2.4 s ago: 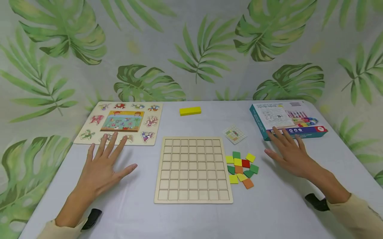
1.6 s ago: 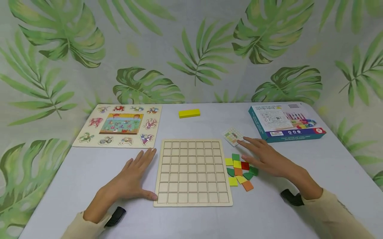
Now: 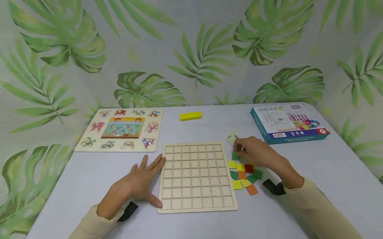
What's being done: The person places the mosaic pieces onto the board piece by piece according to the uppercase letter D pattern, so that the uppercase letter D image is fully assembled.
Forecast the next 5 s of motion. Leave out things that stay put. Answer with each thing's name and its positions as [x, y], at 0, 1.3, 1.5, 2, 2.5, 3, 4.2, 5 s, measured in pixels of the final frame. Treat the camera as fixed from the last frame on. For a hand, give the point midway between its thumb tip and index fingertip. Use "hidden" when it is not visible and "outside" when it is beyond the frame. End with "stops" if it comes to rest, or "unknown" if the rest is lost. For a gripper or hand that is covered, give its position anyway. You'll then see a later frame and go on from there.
green square tile: [236, 156] [179, 152] [177, 153] [177, 157] stops
right hand: [237, 154] [182, 150] [180, 151] [181, 154] [182, 154] [193, 156] [252, 175] [258, 177]

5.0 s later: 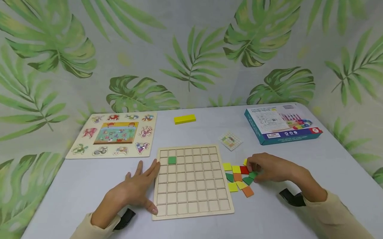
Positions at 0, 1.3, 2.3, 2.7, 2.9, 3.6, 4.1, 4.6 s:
green square tile: [253, 175] [219, 161] [197, 160] [189, 160] [185, 160] [179, 161] stops
right hand: [253, 178] [222, 162] [199, 160] [192, 160] [187, 161] [184, 162] [185, 163] [203, 162]

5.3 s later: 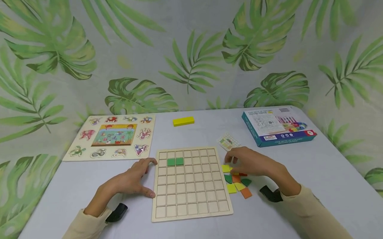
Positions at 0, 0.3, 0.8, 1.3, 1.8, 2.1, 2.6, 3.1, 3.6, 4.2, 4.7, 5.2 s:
yellow rounded-corner tile: [234, 171] [234, 171] [234, 170] [235, 169] [220, 159] [208, 157] [191, 156] [187, 161] stops
right hand: [229, 168] [233, 168] [233, 171] [234, 171] [220, 159] [209, 154] [193, 155] [190, 158] [193, 163] [209, 165] [226, 169] [227, 170]

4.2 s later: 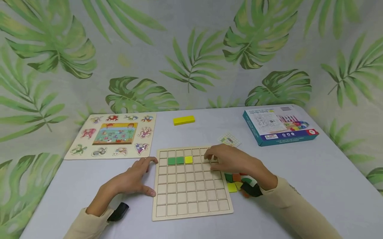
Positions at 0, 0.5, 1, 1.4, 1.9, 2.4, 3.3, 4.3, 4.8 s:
yellow square tile: [226, 168] [226, 168] [226, 167] [226, 167] [227, 164] [221, 161] [189, 166] [172, 168] [172, 169]
right hand: [210, 164] [227, 168] [228, 169] [228, 169] [229, 165] [224, 163] [193, 166] [177, 168] [176, 174]

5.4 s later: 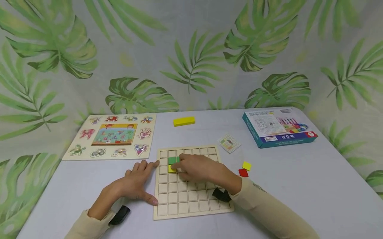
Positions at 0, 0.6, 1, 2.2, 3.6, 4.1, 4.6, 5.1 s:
yellow square tile: [247, 166] [247, 166] [247, 166] [246, 164] [213, 163] [199, 167] [191, 170] [184, 172]
right hand: [179, 172] [213, 171] [233, 167] [246, 167] [212, 165] [200, 168] [192, 171] [186, 172]

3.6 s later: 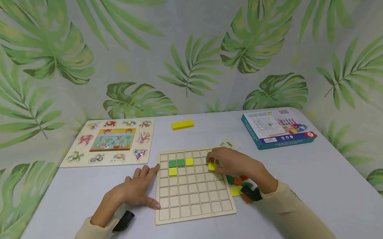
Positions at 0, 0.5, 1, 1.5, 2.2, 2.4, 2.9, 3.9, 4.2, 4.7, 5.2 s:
yellow square tile: [212, 166] [199, 170] [190, 174] [184, 176] [174, 182] stops
right hand: [212, 168] [200, 171] [192, 175] [186, 176] [180, 182] [179, 182] [179, 184] [178, 180] [177, 182] [177, 181] [183, 177]

